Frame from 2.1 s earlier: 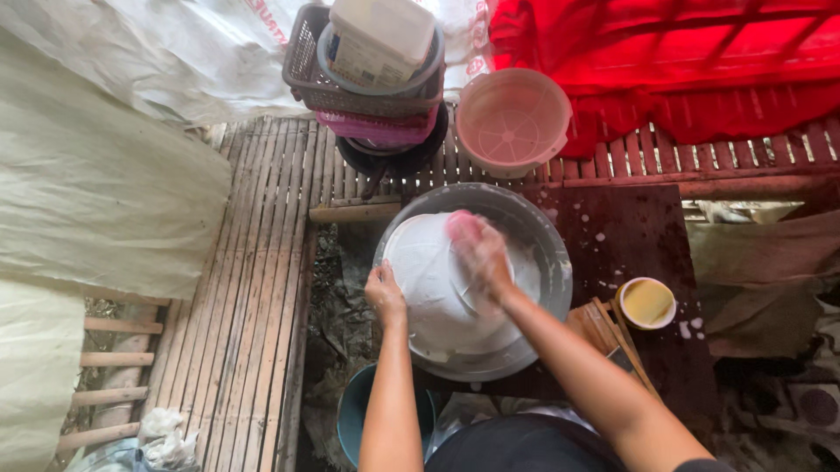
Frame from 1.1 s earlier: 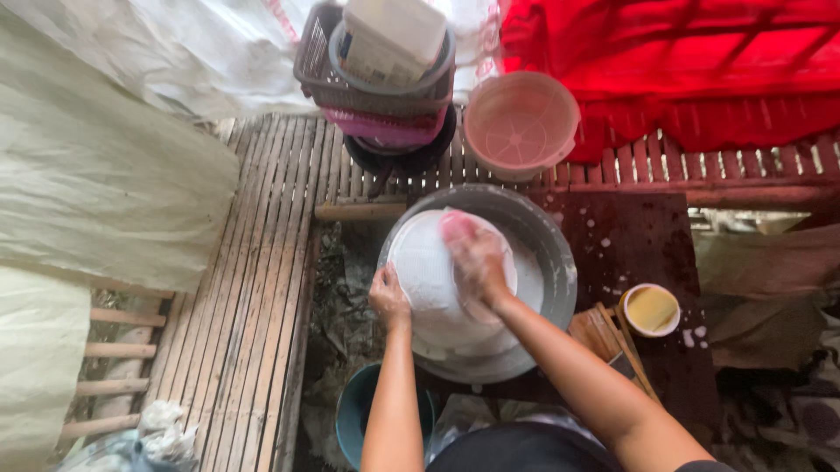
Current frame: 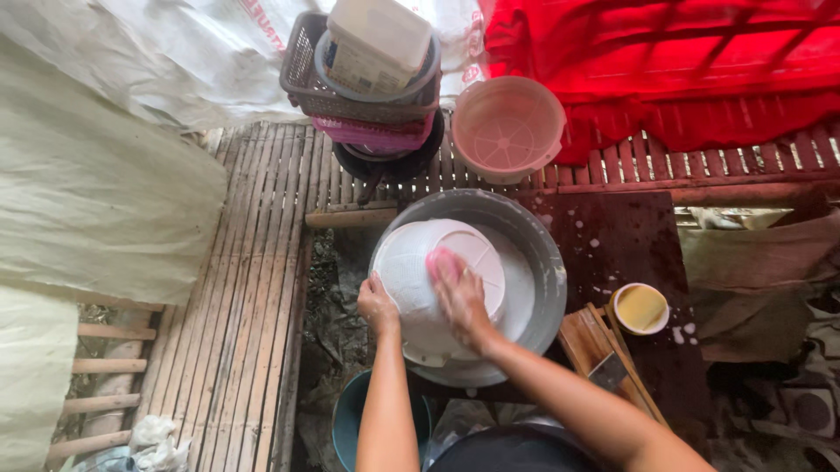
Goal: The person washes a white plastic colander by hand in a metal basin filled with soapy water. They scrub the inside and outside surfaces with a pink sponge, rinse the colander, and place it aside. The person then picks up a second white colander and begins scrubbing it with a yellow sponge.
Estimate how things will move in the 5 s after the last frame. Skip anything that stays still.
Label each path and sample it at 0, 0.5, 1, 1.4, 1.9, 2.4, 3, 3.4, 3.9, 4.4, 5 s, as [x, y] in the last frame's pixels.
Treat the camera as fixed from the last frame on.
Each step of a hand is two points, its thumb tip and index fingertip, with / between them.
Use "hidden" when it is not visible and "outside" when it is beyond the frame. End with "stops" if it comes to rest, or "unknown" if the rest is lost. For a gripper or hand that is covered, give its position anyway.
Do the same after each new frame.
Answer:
white plastic colander: [436, 286] [438, 283] [436, 274] [440, 270] [439, 263] [437, 271] [444, 272] [437, 266] [428, 275] [439, 283] [436, 289]
pink scrubbing sponge: [442, 265] [486, 252] [488, 234] [490, 217] [428, 264] [447, 222] [451, 239] [515, 234] [510, 245] [469, 220] [474, 248]
left hand: [374, 272]/[375, 279] [371, 264]/[373, 274] [397, 312]/[382, 307] [392, 258]/[394, 256] [386, 233]/[381, 241] [396, 237]/[389, 239] [392, 239]/[382, 242] [386, 252]/[357, 236] [378, 284]/[370, 273] [378, 256]/[376, 262] [375, 260]/[372, 269]
right hand: [455, 269]/[460, 246] [495, 256]/[493, 239] [494, 272]/[502, 267] [492, 231]/[488, 223] [437, 285]/[427, 262] [454, 246]/[441, 225] [459, 258]/[456, 236] [508, 235]/[514, 226] [511, 243]/[499, 254] [465, 231]/[469, 217] [468, 258]/[475, 242]

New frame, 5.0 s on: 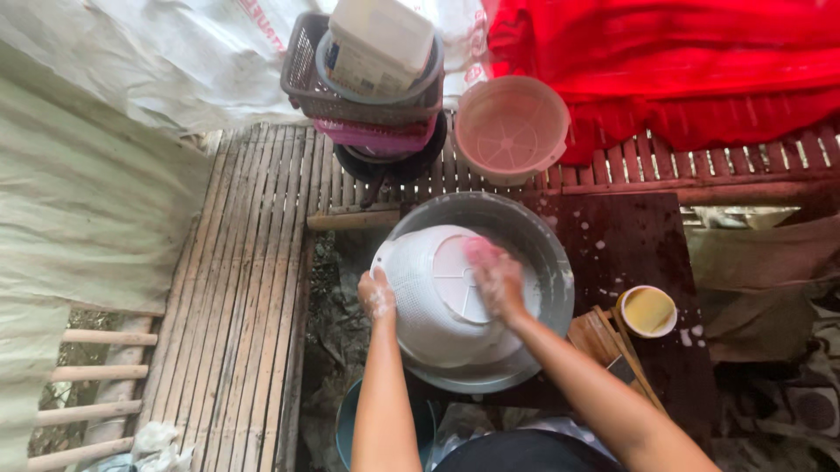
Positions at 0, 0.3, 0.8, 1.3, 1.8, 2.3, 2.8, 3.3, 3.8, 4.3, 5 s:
white plastic colander: [440, 291] [437, 283] [444, 276] [475, 267] [445, 270] [451, 272] [441, 270] [444, 270] [439, 277] [441, 278] [444, 283]
pink scrubbing sponge: [478, 250] [459, 261] [508, 242] [501, 231] [492, 217] [431, 244] [472, 206] [449, 245] [461, 260] [480, 222] [477, 276]
left hand: [377, 263]/[374, 272] [377, 261]/[375, 268] [386, 245]/[366, 240] [460, 312]/[463, 303] [406, 243]/[404, 252] [412, 239]/[411, 244] [404, 239]/[401, 253] [401, 235]/[395, 244] [393, 243]/[393, 257] [389, 252]/[390, 269] [385, 256]/[388, 266]
right hand: [472, 261]/[479, 244] [459, 281]/[459, 259] [504, 248]/[512, 240] [504, 268]/[516, 262] [490, 243]/[493, 216] [438, 275]/[436, 254] [468, 233]/[473, 216] [460, 264]/[460, 244] [495, 255]/[479, 240] [474, 238]/[482, 213] [476, 295]/[477, 269]

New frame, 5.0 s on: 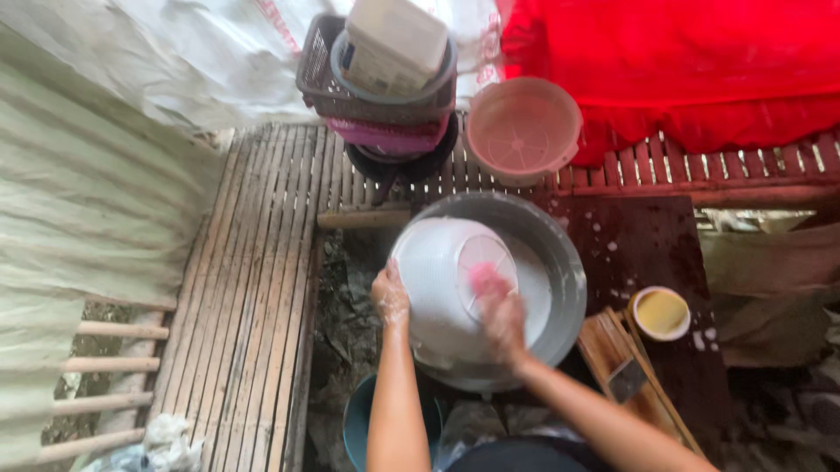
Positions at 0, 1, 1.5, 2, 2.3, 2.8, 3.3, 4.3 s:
white plastic colander: [450, 286] [471, 283] [480, 262] [487, 244] [458, 226] [474, 252] [485, 248] [464, 255]
pink scrubbing sponge: [484, 279] [566, 247] [493, 291] [472, 269] [468, 272] hidden hidden hidden
left hand: [392, 258]/[395, 268] [472, 318]/[466, 307] [428, 293]/[407, 284] [431, 290]/[409, 262] [404, 268]/[374, 247] [401, 279]/[389, 258] [410, 285]/[418, 277] [404, 262]/[410, 278]
right hand: [482, 299]/[484, 272] [566, 238]/[562, 232] [496, 301]/[498, 288] [479, 286]/[476, 271] [473, 282]/[475, 270] [560, 222]/[531, 227] [567, 244]/[552, 242] [548, 237]/[528, 237]

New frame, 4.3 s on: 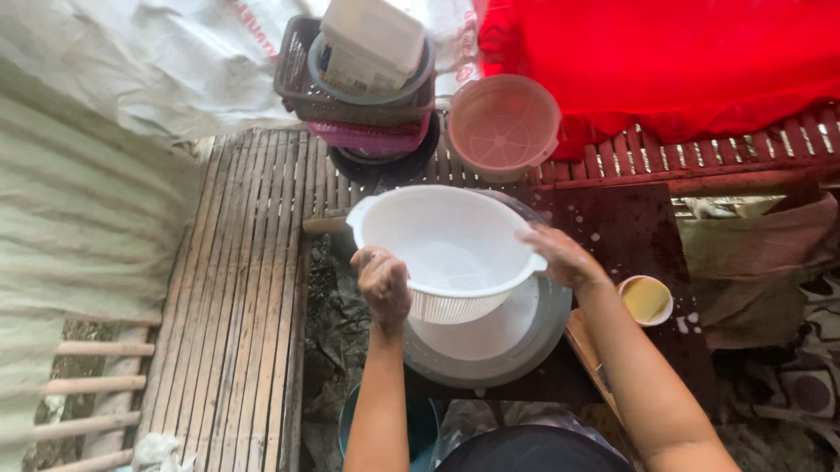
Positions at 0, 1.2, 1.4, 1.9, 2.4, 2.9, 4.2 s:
white plastic colander: [449, 249] [444, 215] [447, 191] [455, 236] [460, 248] [444, 247] [409, 202]
left hand: [389, 257]/[396, 273] [363, 249]/[363, 233] [359, 249]/[374, 231] [386, 283]/[396, 272] [402, 282]/[402, 279] [377, 280]/[389, 282] [428, 270]/[434, 254]
right hand: [530, 228]/[512, 230] [532, 190]/[503, 186] [536, 204]/[510, 196] [536, 234]/[509, 238] [539, 243]/[514, 241] [534, 236]/[530, 231] [498, 282]/[494, 275]

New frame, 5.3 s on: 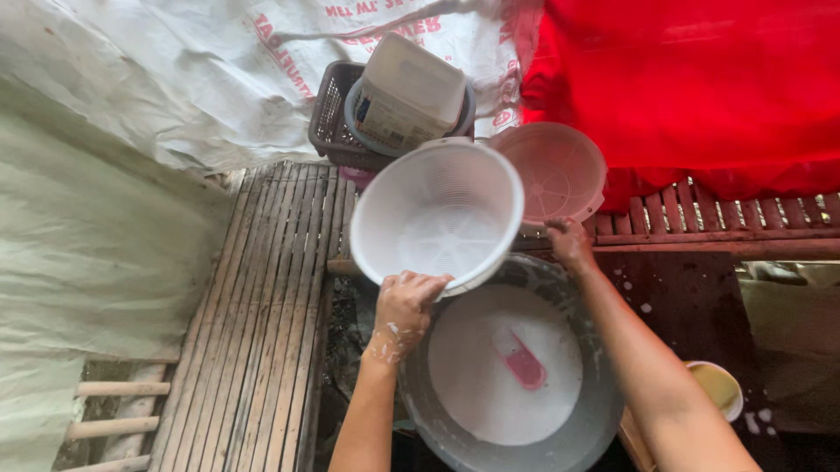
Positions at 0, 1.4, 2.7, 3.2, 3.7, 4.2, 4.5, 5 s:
white plastic colander: [437, 218] [566, 117] [524, 176] [530, 193] stops
white colander with a hole: [551, 174] [677, 150] [687, 175] [672, 210] [686, 247] [648, 286] [631, 401] [586, 374]
large pinkish-white colander: hidden hidden [658, 210] [644, 237] [660, 263] [671, 292] stops
yellow sponge: [713, 387] [713, 387] [713, 387] [713, 387] [713, 387] [713, 387] [713, 387] [672, 357]
left hand: [432, 290]/[450, 276] [534, 213]/[550, 197] [526, 196]/[521, 197] [563, 224]/[553, 191] [573, 266]/[559, 240] [620, 348]/[611, 325] [496, 326]/[499, 317] [462, 321]/[467, 314]
right hand: [547, 228]/[546, 221] [657, 226]/[666, 223] [676, 269]/[675, 270] [684, 290]/[706, 287] [729, 305]/[755, 302] [658, 236]/[659, 235] [695, 325]/[703, 330] [670, 356]/[674, 342]

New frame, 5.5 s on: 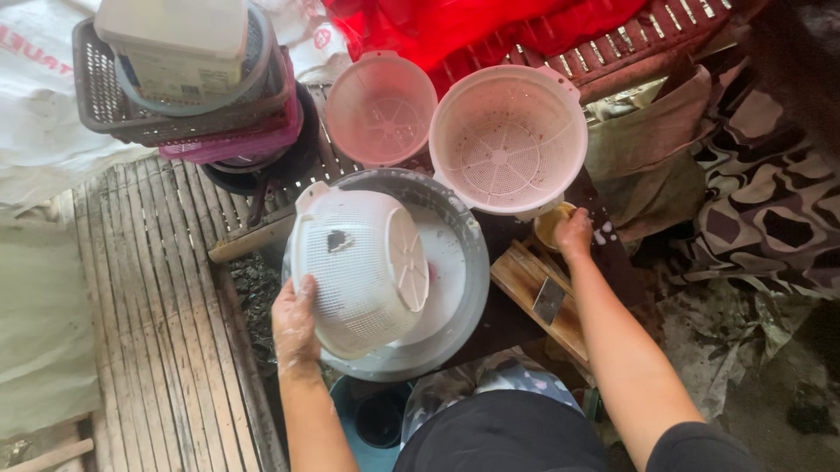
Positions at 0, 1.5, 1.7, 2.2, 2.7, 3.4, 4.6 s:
white colander with a hole: [358, 270] [370, 279] [377, 283] [377, 281] [382, 293] [385, 294] [384, 274]
yellow sponge: [556, 222] [344, 227] [347, 229] [360, 211] [349, 230] [353, 220] [336, 256]
left hand: [310, 277]/[316, 266] [310, 259]/[321, 259] [310, 259]/[324, 260] [327, 271]/[334, 280] [315, 262]/[327, 266] [315, 271]/[330, 277] [325, 285]/[327, 284]
right hand: [565, 213]/[573, 209] [336, 252]/[331, 246] [337, 248]/[340, 233] [353, 209]/[352, 206] [337, 238]/[345, 227] [344, 227]/[354, 213] [347, 253]/[339, 244]

